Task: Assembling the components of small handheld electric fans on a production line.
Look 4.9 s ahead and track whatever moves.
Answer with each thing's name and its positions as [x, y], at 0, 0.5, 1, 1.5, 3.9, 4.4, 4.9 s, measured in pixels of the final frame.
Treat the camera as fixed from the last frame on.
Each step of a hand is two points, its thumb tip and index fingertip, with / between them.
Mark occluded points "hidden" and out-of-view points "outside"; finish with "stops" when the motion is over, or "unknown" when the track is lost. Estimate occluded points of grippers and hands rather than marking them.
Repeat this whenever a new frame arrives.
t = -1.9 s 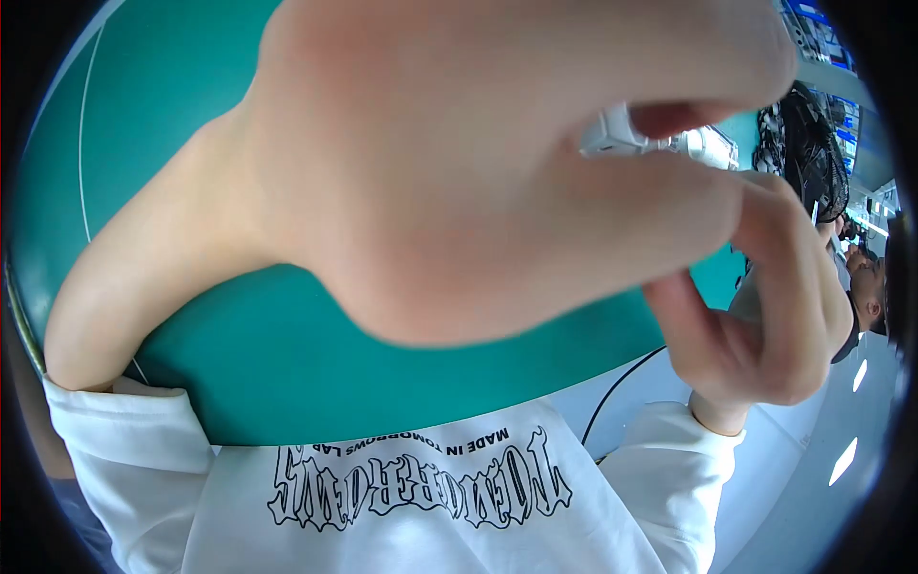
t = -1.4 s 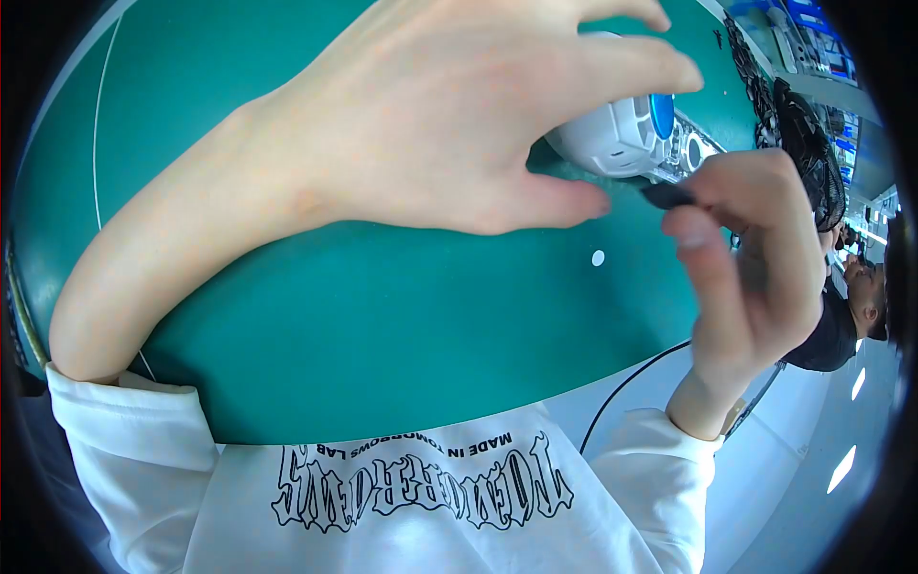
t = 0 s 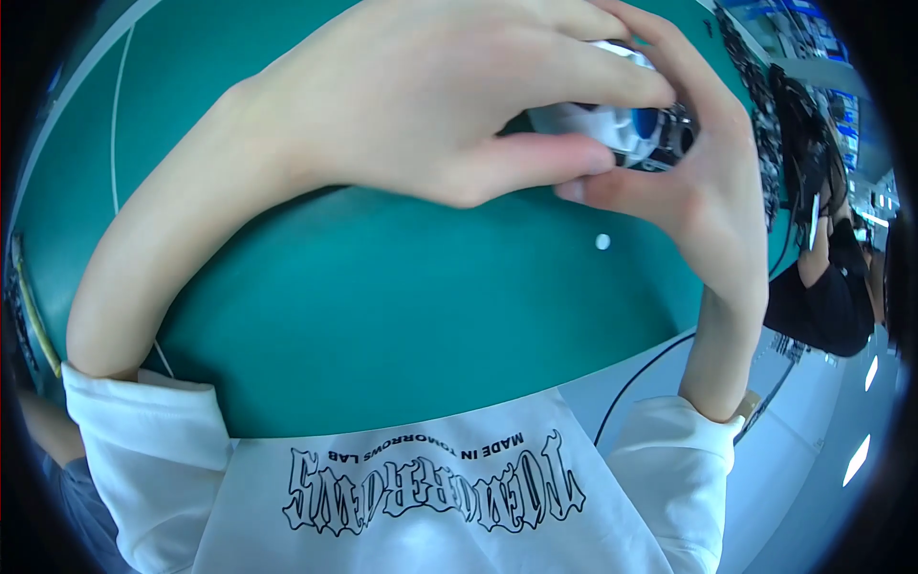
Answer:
white handheld fan with clear handle: [638, 129] [551, 50] [502, 43] [566, 78] hidden hidden hidden
white handheld fan with clear handle: hidden hidden hidden hidden hidden [599, 165] [661, 225]
small black plastic panel: hidden [496, 73] outside hidden hidden hidden hidden
small black plastic panel: hidden hidden [702, 180] [576, 76] hidden hidden hidden
small black plastic panel: hidden hidden hidden hidden [723, 218] [737, 210] [709, 232]
left hand: [567, 138]/[692, 120] [499, 170]/[649, 185] [462, 81]/[595, 74] [492, 48]/[628, 16] unknown
right hand: [570, 139]/[594, 4] [734, 125]/[730, 88] [703, 185]/[721, 182] [599, 96]/[615, 75] [727, 232]/[731, 216] [739, 227]/[748, 223] [719, 245]/[736, 247]

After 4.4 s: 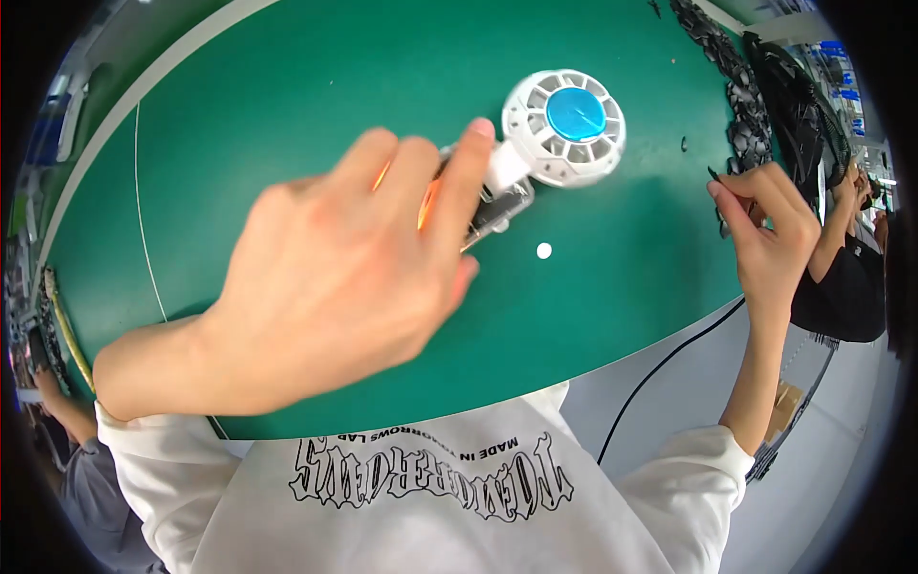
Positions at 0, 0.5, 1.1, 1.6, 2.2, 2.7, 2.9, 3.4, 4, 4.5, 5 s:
white handheld fan with clear handle: [509, 165] [568, 207] [608, 235] [624, 233] [619, 224] [627, 219] [627, 217] [640, 231] [658, 266] [647, 247] [648, 267]
small black plastic panel: [714, 175] [643, 203] [678, 269] [687, 239] [680, 215] [684, 211] [685, 208] [694, 219] [704, 242] [695, 239] [700, 253]
left hand: [428, 257]/[489, 128] [484, 258]/[548, 166] [563, 256]/[628, 199] [575, 264]/[638, 199] [563, 253]/[622, 187] [591, 255]/[630, 181] [602, 262]/[639, 181] [583, 263]/[644, 190] [718, 255]/[738, 187] [697, 266]/[772, 203] [721, 288]/[806, 257]
right hand: [721, 194]/[729, 187] [663, 214]/[674, 212] [687, 275]/[706, 261] [692, 248]/[712, 238] [700, 221]/[721, 230] [705, 218]/[724, 227] [703, 218]/[725, 228] [703, 228]/[726, 240] [715, 241]/[751, 176] [709, 230]/[734, 125] [700, 245]/[708, 140]

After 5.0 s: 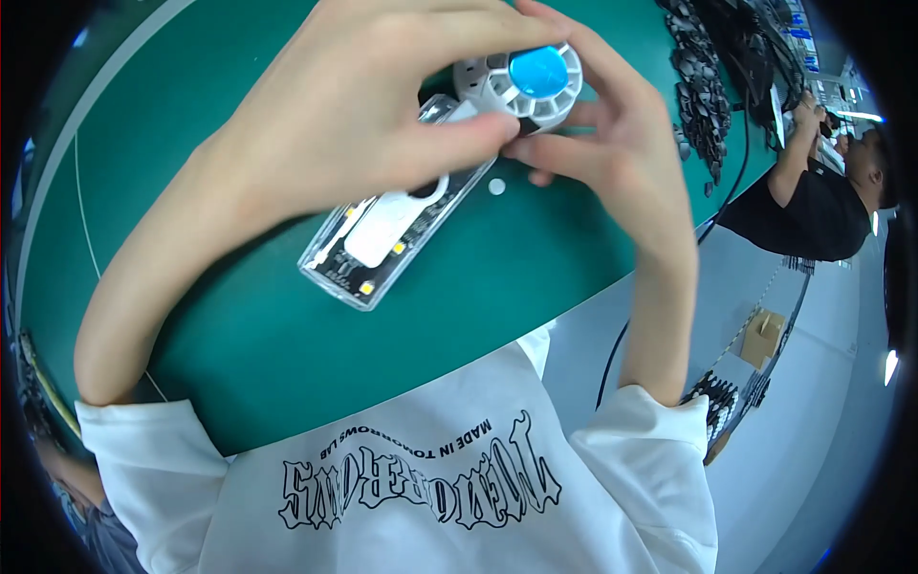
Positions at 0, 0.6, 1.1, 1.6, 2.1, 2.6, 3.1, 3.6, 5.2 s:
white handheld fan with clear handle: [452, 155] [432, 56] [371, 35] [379, 44] [525, 129] [542, 128] [518, 134] [526, 102] [558, 130]
small black plastic panel: hidden hidden hidden hidden [531, 158] [533, 150] [534, 143] [536, 136] [537, 127]
left hand: [552, 154]/[655, 58] [554, 181]/[606, 124] [507, 137]/[559, 93] [543, 172]/[581, 105] [506, 182]/[541, 105] [486, 141]/[506, 58] [476, 166]/[503, 65] [495, 154]/[536, 65] [446, 102]/[460, 24]
right hand: [539, 127]/[546, 25] [707, 170]/[702, 141] unknown

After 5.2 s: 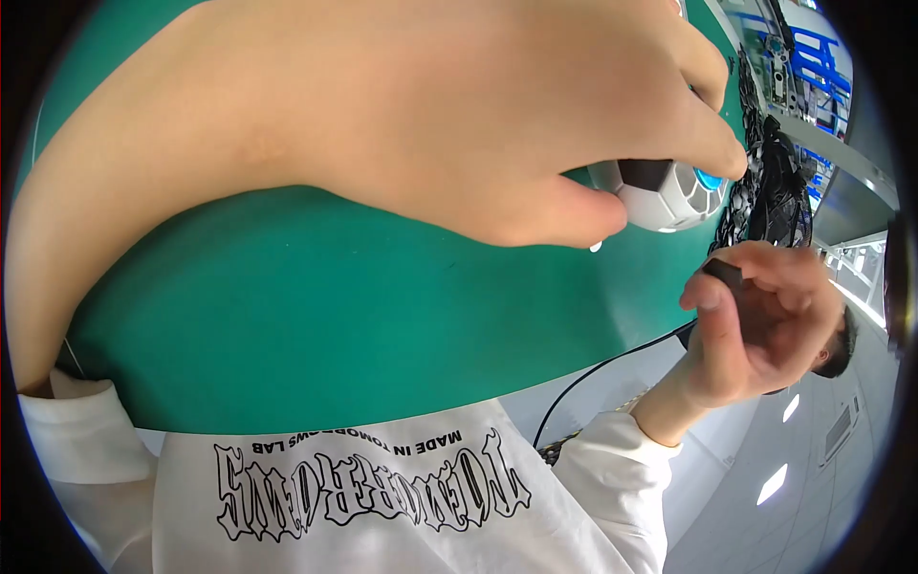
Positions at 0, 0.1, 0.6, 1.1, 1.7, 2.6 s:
white handheld fan with clear handle: [667, 194] [670, 192] [654, 205] [691, 219] [707, 213] [632, 48]
small black plastic panel: [723, 273] [731, 258] [663, 246] [689, 253] [694, 248] hidden
left hand: [559, 74]/[627, 7] [523, 69]/outside [507, 76]/[583, 2] [580, 132]/[651, 59] [570, 147]/[652, 77] [576, 159]/[669, 120]
right hand: [677, 284]/[739, 274] [717, 276]/[767, 257] [679, 228]/[730, 190] [670, 253]/[716, 243] [687, 265]/[759, 144] [585, 208]/[595, 4]

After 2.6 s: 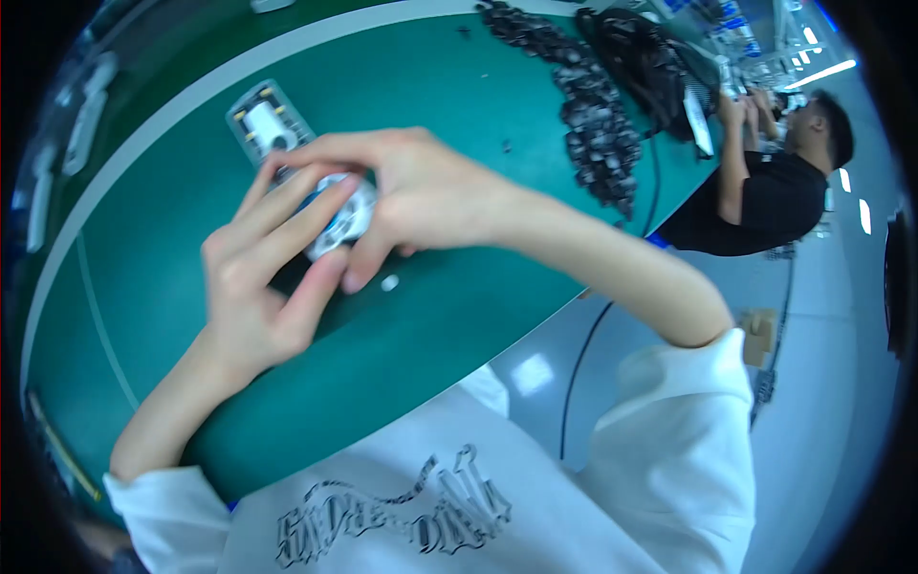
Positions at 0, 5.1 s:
white handheld fan with clear handle: [308, 175] [348, 209]
right hand: [362, 270]/[293, 161] [356, 178]/[294, 135]

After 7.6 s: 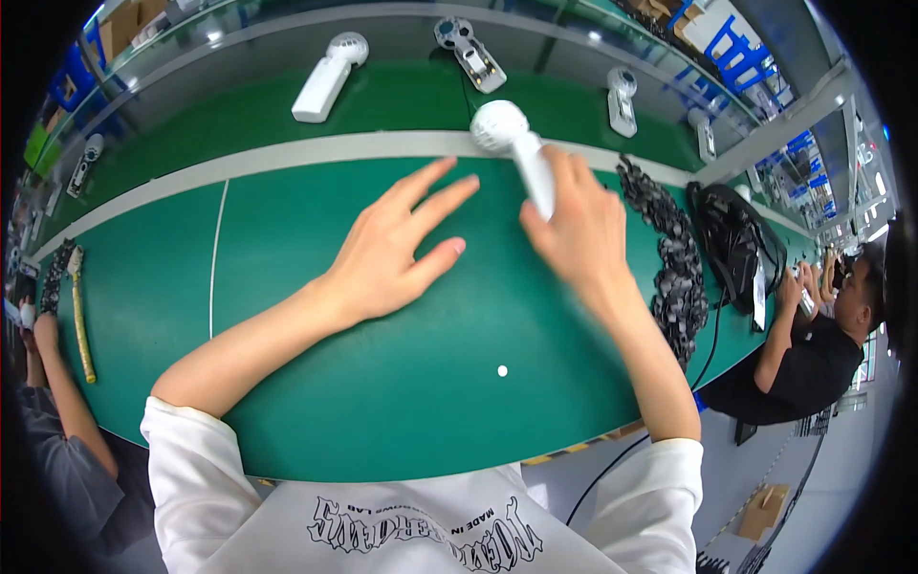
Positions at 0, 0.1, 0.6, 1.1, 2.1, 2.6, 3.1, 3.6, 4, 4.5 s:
white handheld fan with clear handle: [524, 155] [483, 208] [445, 223] [451, 235] [475, 277] [477, 240] [483, 312] [449, 331] [455, 295] [444, 295]
small black plastic panel: hidden hidden hidden hidden [521, 294] [528, 265] [525, 268] hidden hidden hidden
left hand: [453, 246]/[467, 197] [449, 235]/[457, 172] [432, 233]/[447, 198] [448, 251]/[457, 220] [449, 320]/[464, 296] [449, 325]/[460, 303] [494, 271]/[515, 216] [456, 288]/[496, 232] [468, 267]/[506, 207] [454, 265]/[494, 202]
right hand: [529, 205]/[543, 154] [482, 276]/[487, 223] [657, 268]/[656, 253] [667, 305]/[675, 301] [531, 302]/[523, 296] [526, 275]/[530, 266] [523, 274]/[542, 213] [483, 305]/[474, 217] [492, 283]/[488, 206] [477, 268]/[481, 205]

